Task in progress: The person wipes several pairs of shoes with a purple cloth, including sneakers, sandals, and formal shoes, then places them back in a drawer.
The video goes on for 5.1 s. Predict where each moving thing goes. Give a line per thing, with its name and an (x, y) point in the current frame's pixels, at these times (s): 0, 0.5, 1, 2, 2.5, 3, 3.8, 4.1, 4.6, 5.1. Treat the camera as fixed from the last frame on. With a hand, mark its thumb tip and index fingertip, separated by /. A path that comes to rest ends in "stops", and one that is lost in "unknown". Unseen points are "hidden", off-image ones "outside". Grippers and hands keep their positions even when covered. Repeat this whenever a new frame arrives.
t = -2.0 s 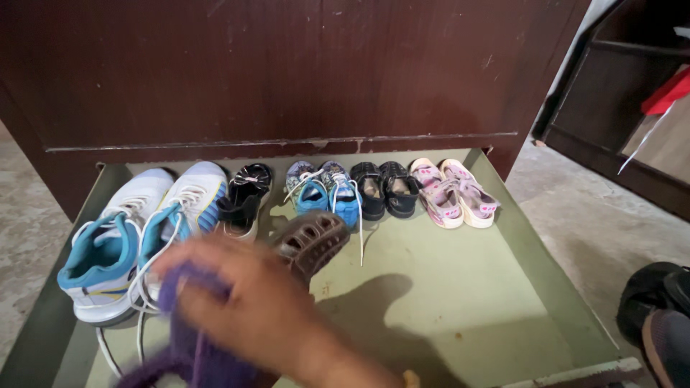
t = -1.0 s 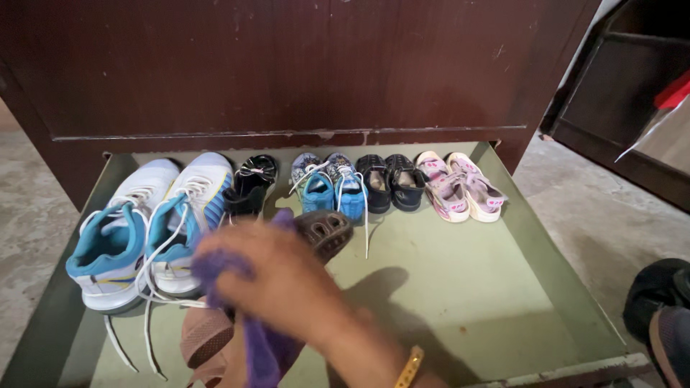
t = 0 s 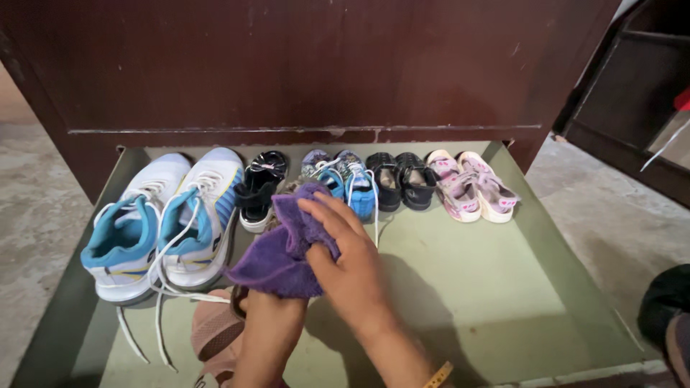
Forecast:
brown leather sandal: (264, 228) (281, 241) (268, 227) (266, 261) (262, 234) (264, 260) (252, 250) (260, 224) (261, 263) (240, 239)
purple cloth: (286, 248) (333, 260) (293, 200) (298, 231) (297, 169) (301, 266) (307, 213) (275, 285) (285, 213) (296, 297)
left hand: (303, 276)/(295, 248) (255, 248)/(275, 243) (221, 238)/(266, 222) (213, 252)/(281, 231) (195, 239)/(278, 209) (211, 254)/(274, 229) (223, 251)/(288, 222) (176, 248)/(257, 218) (218, 243)/(256, 220) (185, 244)/(219, 215)
right hand: (318, 244)/(306, 200) (367, 241)/(376, 208) (311, 224)/(293, 161) (283, 278)/(262, 233) (306, 207)/(288, 152) (298, 255)/(282, 239) (322, 216)/(308, 163) (297, 284)/(271, 256) (292, 260)/(267, 215) (297, 339)/(286, 309)

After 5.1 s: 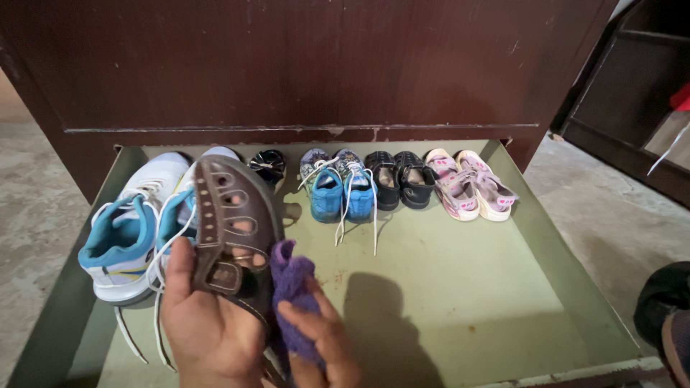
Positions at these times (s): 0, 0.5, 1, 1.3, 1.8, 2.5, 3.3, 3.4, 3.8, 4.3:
brown leather sandal: (237, 237) (209, 231) (207, 237) (217, 249) (235, 236) (236, 279) (310, 240) (241, 298) (311, 242) (246, 260)
purple cloth: (294, 296) (292, 284) (290, 308) (286, 336) (321, 294) (276, 208) (233, 325) (237, 264) (230, 281) (356, 255)
left hand: (181, 242)/(216, 213) (155, 248)/(180, 214) (152, 244)/(178, 218) (164, 256)/(190, 227) (169, 247)/(214, 212) (307, 284)/(310, 274) (289, 316)/(296, 296) (295, 315)/(301, 295) (311, 302)/(316, 281) (300, 265)/(298, 252)
right hand: (296, 338)/(284, 309) (297, 282)/(303, 254) (294, 288)/(272, 274) (298, 303)/(276, 293) (357, 262)/(334, 253) (279, 252)/(266, 207) (269, 304)/(230, 288) (278, 299)/(243, 268) (252, 324)/(234, 308) (369, 216)/(359, 190)

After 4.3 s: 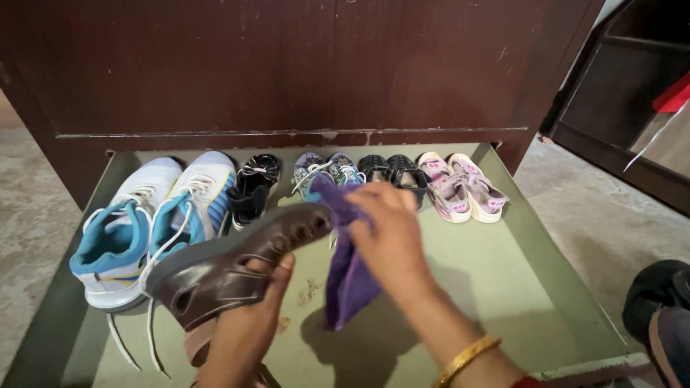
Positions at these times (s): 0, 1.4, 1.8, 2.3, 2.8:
brown leather sandal: (239, 264) (252, 264) (263, 232) (234, 244) (239, 232)
purple cloth: (347, 259) (302, 222) (350, 203) (262, 220) (294, 309)
left hand: (293, 268)/(291, 256) (302, 279)/(303, 253) (247, 256)/(248, 238) (173, 245)/(230, 208) (173, 238)/(226, 202)
right hand: (360, 221)/(350, 195) (303, 216)/(283, 194) (375, 162)/(369, 143) (278, 269)/(254, 219) (304, 339)/(299, 295)

